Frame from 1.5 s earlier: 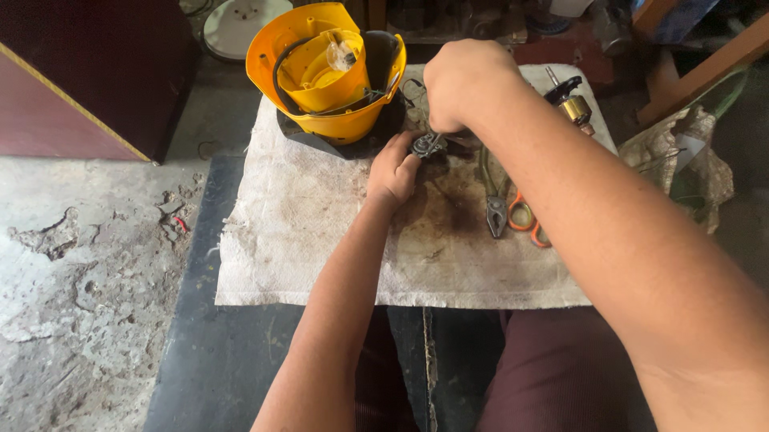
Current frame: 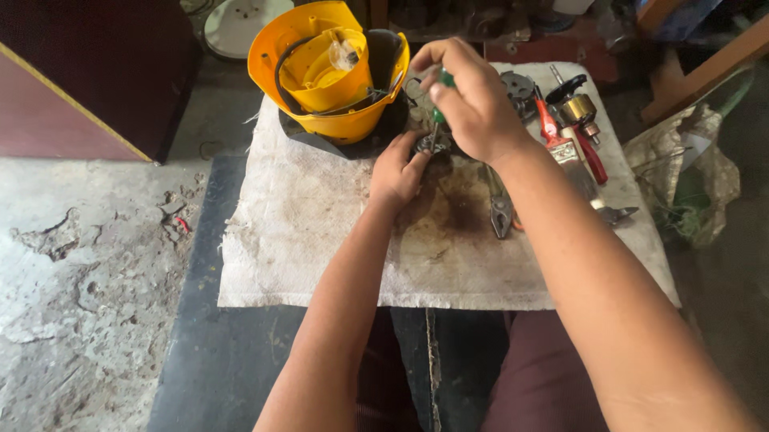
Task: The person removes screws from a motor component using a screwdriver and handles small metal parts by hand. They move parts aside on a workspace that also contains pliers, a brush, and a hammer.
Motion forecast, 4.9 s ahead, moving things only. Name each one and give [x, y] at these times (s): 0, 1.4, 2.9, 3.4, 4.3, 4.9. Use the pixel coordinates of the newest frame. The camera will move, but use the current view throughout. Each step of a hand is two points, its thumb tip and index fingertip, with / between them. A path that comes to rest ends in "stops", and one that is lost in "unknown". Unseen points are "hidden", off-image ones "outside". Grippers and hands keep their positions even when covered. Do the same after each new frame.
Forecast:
green-handled screwdriver: [439, 114] [452, 103] [464, 99] [458, 106] [455, 100] [450, 107]
right hand: [436, 88]/[424, 69] [440, 79]/[460, 63] [446, 93]/[474, 52] [453, 94]/[459, 65] [447, 98]/[448, 72] [432, 97]/[443, 80]

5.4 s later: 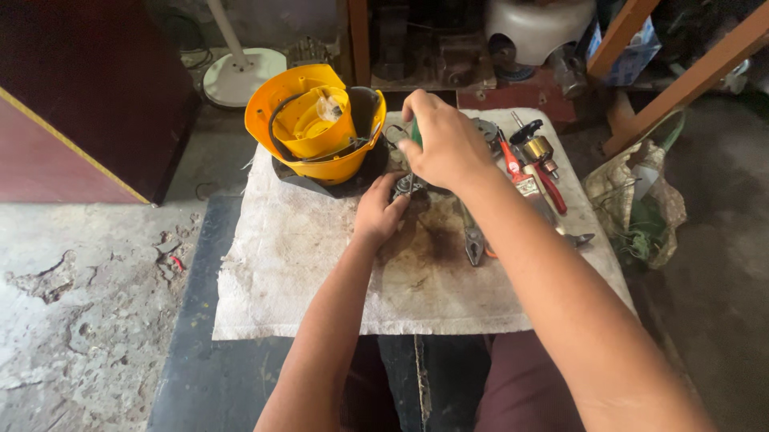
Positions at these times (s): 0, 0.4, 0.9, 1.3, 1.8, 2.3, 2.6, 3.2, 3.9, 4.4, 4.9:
right hand: [403, 142]/[414, 115] [405, 143]/[411, 121] [406, 137]/[431, 118] [409, 145]/[409, 118] [403, 138]/[418, 113] [407, 136]/[420, 109] [408, 134]/[430, 114] [406, 130]/[424, 98] [406, 126]/[429, 104] [408, 128]/[418, 115] [408, 136]/[418, 114]

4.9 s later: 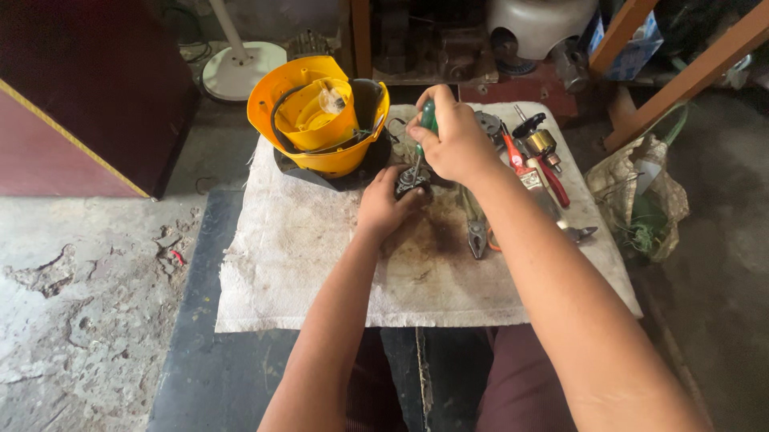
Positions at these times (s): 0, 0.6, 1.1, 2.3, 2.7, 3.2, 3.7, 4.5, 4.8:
green-handled screwdriver: [423, 138] [410, 133] [425, 152] [499, 182] [496, 182] [493, 181] [486, 178] [501, 175] [496, 173]
metal motor bracket: [412, 179] [409, 183] [414, 179] [415, 180] [395, 171] [381, 168] [395, 173] [413, 186] [408, 179]
left hand: [421, 192]/[408, 167] [420, 192]/[405, 171] [423, 190]/[409, 168] [422, 195]/[413, 168] [382, 165]/[394, 171] [360, 160]/[387, 163] [382, 161]/[403, 177] [406, 191]/[406, 175] [411, 194]/[407, 167]
right hand: [413, 128]/[423, 105] [403, 133]/[407, 125] [437, 77]/[433, 118] [546, 163]/[528, 170] [502, 171]/[518, 171] [491, 177]/[509, 173] [483, 182]/[502, 174] [504, 175]/[532, 167] [502, 175]/[526, 168]

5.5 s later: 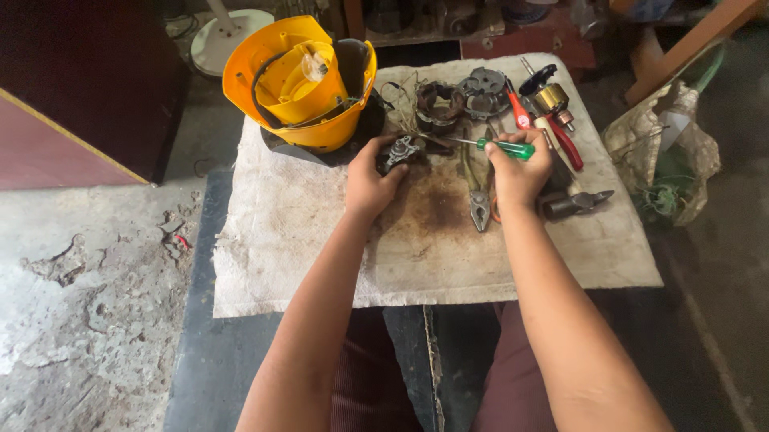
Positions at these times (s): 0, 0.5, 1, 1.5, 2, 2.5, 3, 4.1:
metal motor bracket: [399, 154] [396, 153] [394, 148] [437, 60] [437, 81] stops
small yellow plastic cup housing: [300, 84] [300, 84] [300, 84] [300, 84] [300, 84] [303, 79] [298, 4] [404, 140]
left hand: [406, 167]/[393, 136] [406, 166]/[389, 145] [407, 158]/[387, 141] [449, 71]/[415, 58] [441, 97]/[423, 77] [330, 87]/[306, 81] [303, 8]/outside [423, 197]/[407, 188]
right hand: [487, 146]/[511, 141] [503, 138]/[524, 135] [485, 141]/[500, 142] stops

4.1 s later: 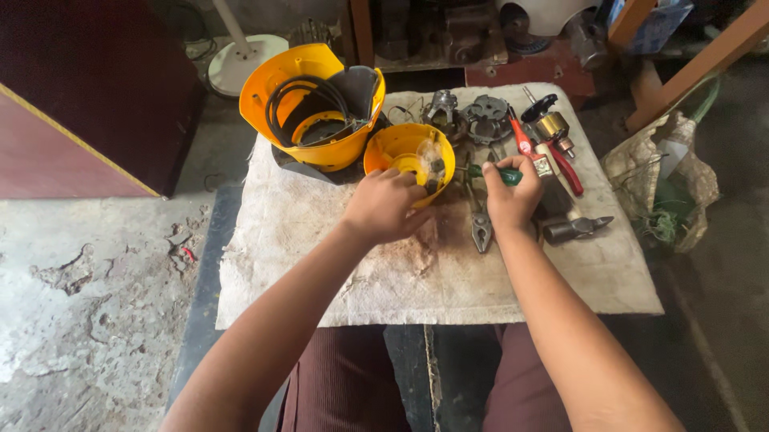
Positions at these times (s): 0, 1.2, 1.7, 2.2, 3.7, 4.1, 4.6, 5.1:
small yellow plastic cup housing: [410, 161] [418, 164] [418, 164] [418, 164] [418, 164] [419, 164] [423, 133] [330, 48]
small crumpled plastic bag of parts: [431, 160] [437, 178] [443, 178] [437, 183] hidden [315, 123] stops
left hand: [426, 216]/[411, 207] [428, 195]/[444, 173] [430, 195]/[453, 170] [436, 194]/[444, 183] [306, 92]/[306, 74] [421, 208]/[414, 180] [416, 172]/[416, 164] [303, 41]/[299, 35]

